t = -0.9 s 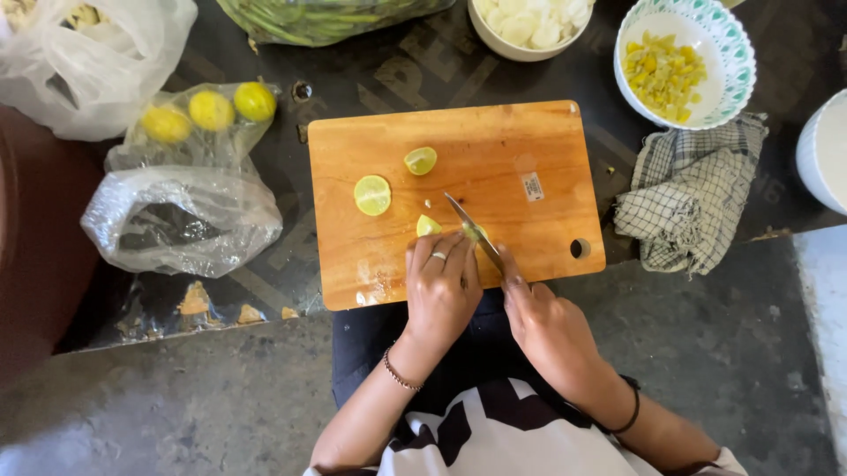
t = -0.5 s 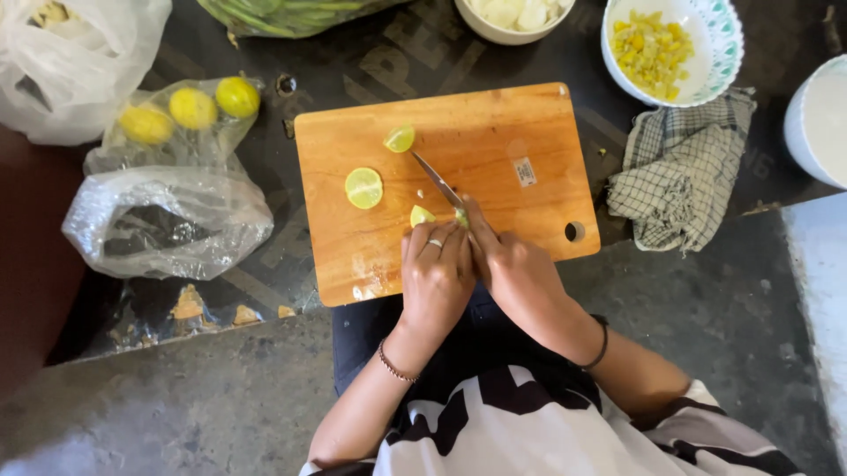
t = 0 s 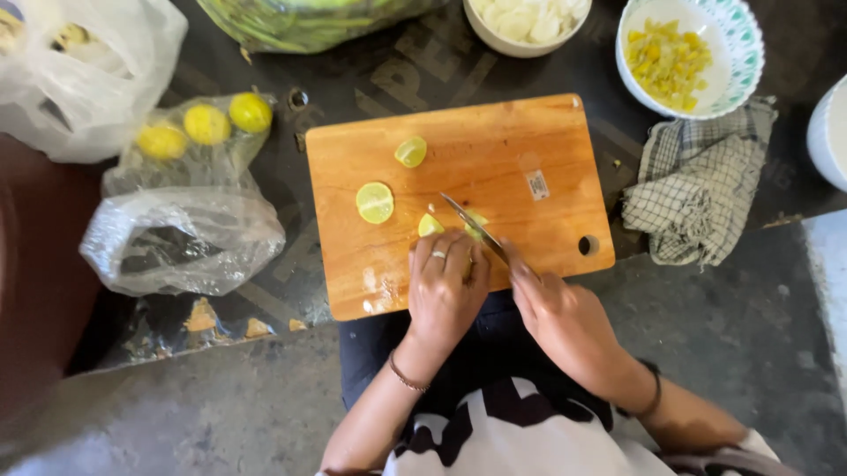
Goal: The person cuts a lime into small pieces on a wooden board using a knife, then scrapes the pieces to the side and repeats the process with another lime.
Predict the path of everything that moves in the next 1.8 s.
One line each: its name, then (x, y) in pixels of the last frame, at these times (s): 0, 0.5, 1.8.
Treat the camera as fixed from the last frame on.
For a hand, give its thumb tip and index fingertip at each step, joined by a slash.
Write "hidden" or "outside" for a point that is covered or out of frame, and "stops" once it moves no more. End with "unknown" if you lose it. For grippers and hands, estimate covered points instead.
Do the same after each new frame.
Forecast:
small lime wedge: (472, 230) (470, 248) (475, 227)
right hand: (513, 284)/(505, 241) (511, 257)/(506, 217) (499, 276)/(491, 229)

